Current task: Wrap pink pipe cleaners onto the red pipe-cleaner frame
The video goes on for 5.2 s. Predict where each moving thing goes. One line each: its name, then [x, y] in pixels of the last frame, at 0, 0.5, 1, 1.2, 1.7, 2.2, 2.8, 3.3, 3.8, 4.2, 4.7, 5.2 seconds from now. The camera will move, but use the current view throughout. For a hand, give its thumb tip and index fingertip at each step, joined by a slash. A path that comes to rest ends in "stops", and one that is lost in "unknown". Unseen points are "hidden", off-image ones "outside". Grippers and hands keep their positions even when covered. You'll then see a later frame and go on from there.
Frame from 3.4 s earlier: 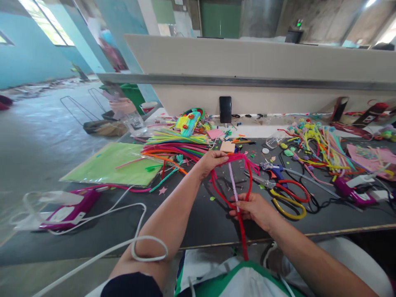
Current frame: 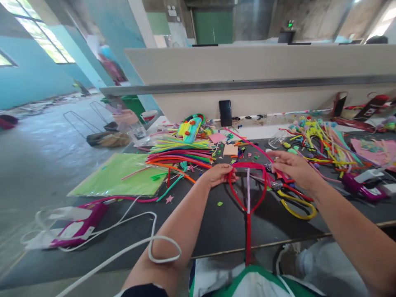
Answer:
red pipe-cleaner frame: [249, 195] [248, 194] [251, 195] [251, 197] [250, 192] [251, 187] [248, 200] [252, 194] [248, 191] [250, 191] [249, 192] [259, 190]
pink pipe cleaner: [256, 148] [280, 182] [280, 181] [273, 181] [265, 174] [249, 163] [243, 172] [246, 169] [244, 167] [246, 165] [247, 162] [262, 151]
left hand: [234, 169]/[235, 172] [234, 168]/[235, 172] [236, 170]/[237, 169] [242, 179]/[243, 175] [238, 173]/[240, 175] [231, 162]/[232, 160] [227, 157]/[226, 154] [230, 159]/[229, 156] [237, 154]/[237, 151] [251, 153]/[250, 148] [240, 152]/[238, 149] [256, 165]/[258, 158]
right hand: [274, 166]/[267, 153] [339, 204]/[323, 197] [311, 192]/[299, 187] [308, 192]/[296, 186] [294, 188]/[285, 179] [266, 160]/[263, 161] [254, 165]/[256, 171] [257, 181]/[254, 181] [253, 154]/[249, 156] [250, 155]/[247, 161] [256, 150]/[253, 154] [273, 140]/[269, 146]

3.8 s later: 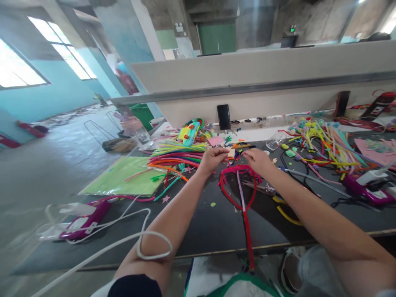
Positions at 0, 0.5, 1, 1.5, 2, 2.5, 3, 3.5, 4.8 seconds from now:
red pipe-cleaner frame: [240, 191] [242, 192] [242, 193] [249, 190] [258, 189] [263, 194] [262, 195] [267, 195] [266, 265]
pink pipe cleaner: [236, 167] [238, 166] [239, 163] [252, 152] [266, 144] [274, 139] [273, 141] [275, 146] [274, 194]
left hand: [228, 155]/[229, 152] [242, 154]/[242, 149] [232, 153]/[231, 150] [246, 166]/[250, 159] [263, 153]/[269, 145] [274, 144]/[271, 154] [273, 148]/[270, 157] [267, 170]/[275, 155] [275, 211]/[283, 201]
right hand: [245, 155]/[242, 157] [243, 156]/[240, 162] [249, 151]/[246, 155] [261, 140]/[258, 146] [277, 132]/[273, 139] [278, 135]/[272, 143] [276, 137]/[269, 141] [286, 132]/[281, 139] [266, 186]/[266, 191]

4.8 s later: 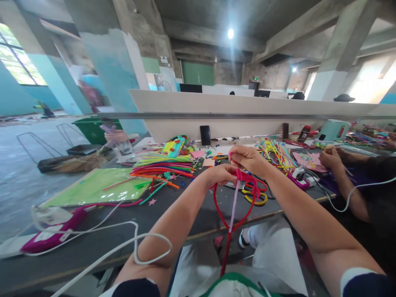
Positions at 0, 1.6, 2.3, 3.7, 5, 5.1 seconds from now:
red pipe-cleaner frame: [234, 205] [224, 190] [221, 192] [223, 190] [229, 190] [229, 190]
pink pipe cleaner: [237, 168] [219, 162] [216, 160] [219, 171] [219, 175] [219, 175]
left hand: [239, 182]/[244, 179] [223, 170]/[224, 172] [221, 167]/[223, 169] [218, 171]/[219, 171] [216, 176]/[215, 178] [217, 177]/[215, 178]
right hand: [231, 155]/[232, 162] [217, 150]/[216, 153] [215, 149]/[214, 149] [220, 174]/[219, 176] [224, 173]/[225, 175] [224, 173]/[225, 175]

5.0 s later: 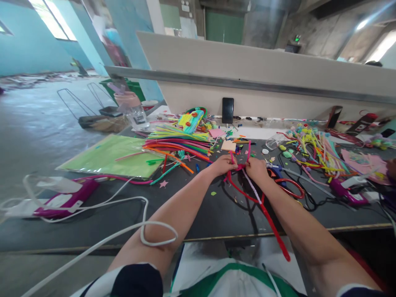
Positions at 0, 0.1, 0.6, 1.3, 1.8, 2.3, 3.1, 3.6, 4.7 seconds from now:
red pipe-cleaner frame: [251, 186] [251, 187] [248, 191] [247, 191] [248, 192] [250, 191] [249, 189] [248, 190] [242, 186]
left hand: [238, 167]/[236, 168] [239, 168]/[237, 169] [238, 168]/[238, 167] [239, 168]/[235, 169] [239, 163]/[246, 160] unknown
right hand: [248, 163]/[248, 166] [248, 164]/[248, 166] [246, 164]/[249, 164] [243, 170]/[241, 167] [238, 171]/[237, 169] [243, 166]/[244, 168] [249, 163]/[251, 166] [249, 163]/[249, 161] [259, 162]/[256, 147]

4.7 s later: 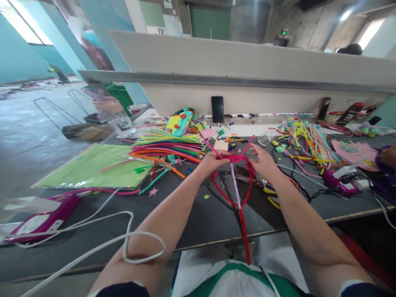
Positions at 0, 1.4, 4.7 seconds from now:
red pipe-cleaner frame: [236, 186] [227, 181] [224, 182]
pink pipe cleaner: [234, 158] [227, 151] [222, 154]
red and yellow scissors: [272, 191] [296, 197] [262, 206]
left hand: [230, 161]/[231, 156] [220, 155]/[220, 150] [221, 156]/[219, 153]
right hand: [251, 160]/[248, 146] [266, 193]/[255, 184] [272, 181]/[276, 177]

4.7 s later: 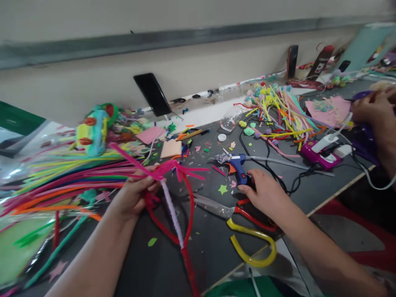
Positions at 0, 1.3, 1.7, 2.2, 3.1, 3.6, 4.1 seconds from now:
red pipe-cleaner frame: [172, 213] [180, 219] [185, 225] [186, 223] [188, 209] [188, 203] [186, 200]
pink pipe cleaner: [160, 172] [163, 174] [174, 177] [174, 176] [174, 166] [176, 160] [176, 154]
left hand: [155, 178]/[156, 171] [150, 187]/[159, 174] [164, 187]/[172, 175] [165, 185]/[168, 174] [153, 179]/[151, 183] [130, 171]/[132, 173] [143, 188]/[171, 168]
right hand: [241, 185]/[247, 176] [166, 183]/[164, 167] [174, 184]/[178, 176] [180, 180]/[186, 180] [189, 165]/[192, 163] [192, 160]/[195, 160] [194, 156]/[196, 155]

